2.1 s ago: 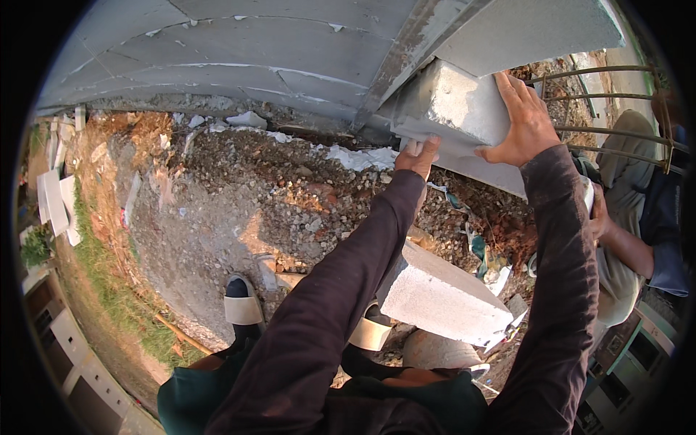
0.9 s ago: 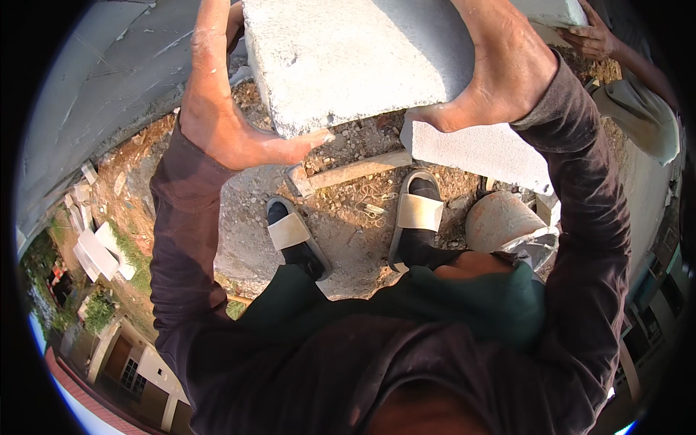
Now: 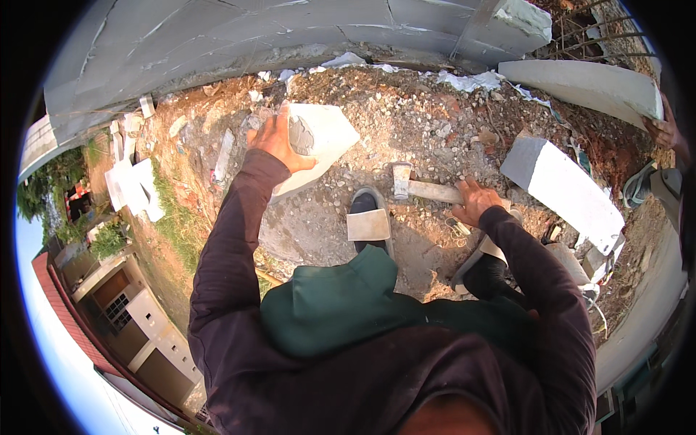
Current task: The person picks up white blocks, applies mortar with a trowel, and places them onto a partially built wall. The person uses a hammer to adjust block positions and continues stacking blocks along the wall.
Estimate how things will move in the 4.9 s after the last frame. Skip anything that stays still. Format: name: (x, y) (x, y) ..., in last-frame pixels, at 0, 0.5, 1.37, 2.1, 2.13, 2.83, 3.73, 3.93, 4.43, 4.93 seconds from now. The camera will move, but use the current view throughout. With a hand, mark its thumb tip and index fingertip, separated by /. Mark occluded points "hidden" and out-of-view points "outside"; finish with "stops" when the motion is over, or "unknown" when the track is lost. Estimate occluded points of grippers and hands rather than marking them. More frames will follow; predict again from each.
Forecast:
short white block with chipped end: (313, 141) (328, 135) (327, 141) (328, 142) (330, 139) (330, 137) (327, 141) (331, 136) stops
wooden-handled hatchet hammer: (427, 190) (379, 130) (366, 118) (350, 96) (353, 84) (381, 96) (361, 123) (371, 126) (365, 101) (396, 124)
left hand: (311, 162)/(282, 104) (335, 165)/(300, 115) (340, 165)/(303, 120) stops
right hand: (457, 208)/(462, 185) (393, 170)/(403, 158) (381, 144)/(394, 135) (373, 133)/(387, 124) (372, 128)/(385, 119) (387, 151)/(397, 136) (382, 157)/(396, 149) (387, 154)/(403, 147) (377, 143)/(392, 135) (398, 172)/(409, 154)

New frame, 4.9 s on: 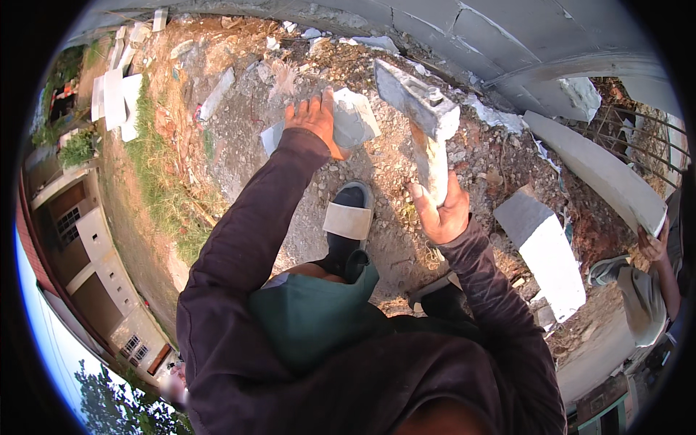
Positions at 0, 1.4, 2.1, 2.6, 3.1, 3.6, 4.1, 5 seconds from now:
wooden-handled hatchet hammer: (427, 141) (392, 129) (420, 139) (403, 158) (397, 163) (419, 145) (401, 140) (408, 145)
right hand: (412, 191)/(426, 174) (397, 167)/(415, 165) (414, 188)/(426, 180) (404, 186)/(421, 186) (403, 197)/(417, 189) (416, 183)/(429, 183) (399, 169)/(411, 170) (408, 179)/(424, 178)

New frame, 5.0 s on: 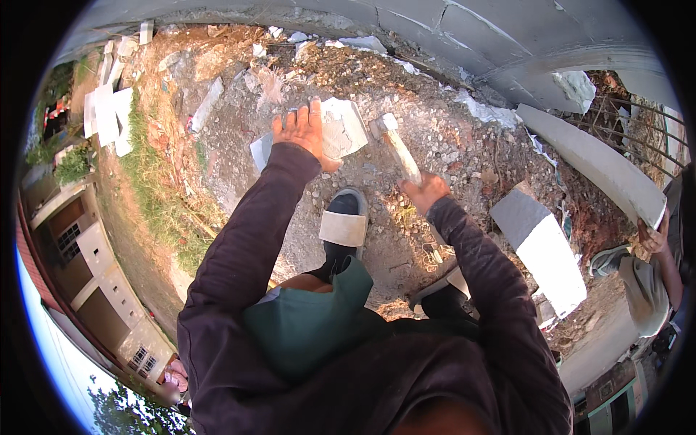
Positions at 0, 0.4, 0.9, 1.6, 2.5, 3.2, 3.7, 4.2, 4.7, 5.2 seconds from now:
short white block with chipped end: (335, 129) (334, 127) (333, 129) (472, 179) (597, 110) (589, 98) (594, 92) (594, 88) stops
wooden-handled hatchet hammer: (399, 149) (405, 142) (403, 158) (483, 250) stops
left hand: (333, 165)/(310, 99) (331, 169)/(308, 103) (330, 165)/(308, 100) (385, 213)/(410, 104) (549, 160)/(522, 118) (578, 130)/(556, 111) (581, 102)/(557, 99) unknown
right hand: (401, 183)/(417, 181) (400, 183)/(410, 177) (410, 191)/(423, 184) (475, 260)/(536, 176) (605, 154)/(629, 98) (603, 141)/(627, 92) (611, 125)/(637, 88) (614, 108)/(635, 81) (614, 101)/(631, 71) (612, 101)/(627, 73)

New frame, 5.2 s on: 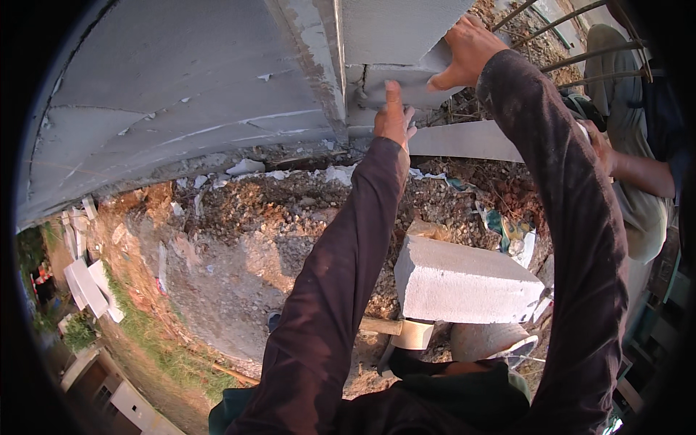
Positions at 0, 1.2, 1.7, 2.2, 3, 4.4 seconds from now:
short white block with chipped end: (405, 85) (420, 73) stops
left hand: (389, 80)/(390, 97) (361, 220)/(350, 205) (319, 187)/(307, 160) (278, 238)/(274, 212) (220, 383)/(194, 353) (275, 294)/(267, 265)
right hand: (438, 77)/(436, 24) (410, 146)/(428, 78) (566, 384)/(584, 370) (533, 413)/(543, 406) (561, 318)/(564, 296) (418, 328)/(434, 294)

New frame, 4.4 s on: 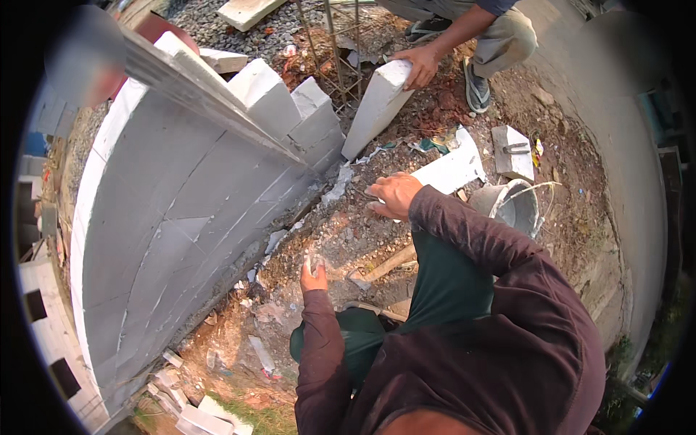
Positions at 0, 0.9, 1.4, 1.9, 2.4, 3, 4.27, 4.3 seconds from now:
left hand: (326, 268)/(314, 258) (273, 381)/(260, 360) outside outside outside outside outside outside
right hand: (372, 208)/(371, 192) (484, 403)/(486, 397) (553, 306)/(556, 297) (366, 277)/(372, 267) (182, 287)/(180, 263) (201, 384)/(199, 374) (182, 384)/(181, 377) (182, 383)/(181, 376)

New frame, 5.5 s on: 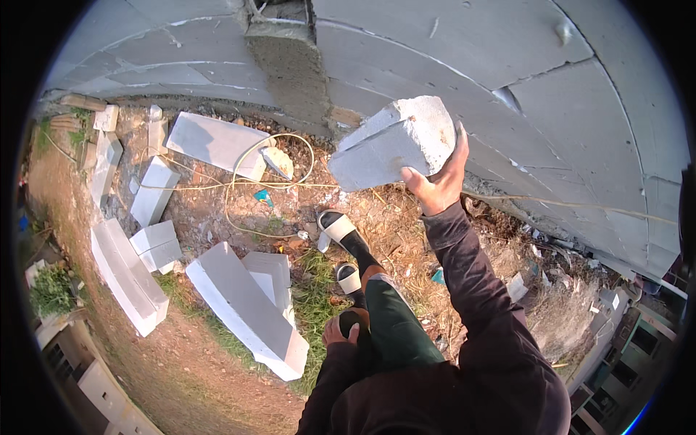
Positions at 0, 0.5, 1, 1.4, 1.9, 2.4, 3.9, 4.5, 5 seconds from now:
narrow white block with grooved edge: (394, 144) (458, 322) (539, 332) (571, 303) (605, 304) (630, 313) (635, 254) (637, 269) (616, 293)
left hand: (356, 326)/(337, 315) (432, 363)/(427, 328) (558, 347)/(563, 317) (584, 313)/(596, 285) (612, 311)/(623, 295) (635, 322)/(645, 307) (638, 257)/(645, 246) (639, 271)/(645, 264) (627, 295)/(626, 286)
right hand: (404, 172)/(458, 122) (521, 363)/(520, 335) (551, 366)/(544, 355) (516, 385)/(505, 391) (534, 374)/(524, 378) (601, 355)/(595, 357) (626, 321)/(626, 316) (626, 327)/(627, 322) (591, 335)/(590, 337)

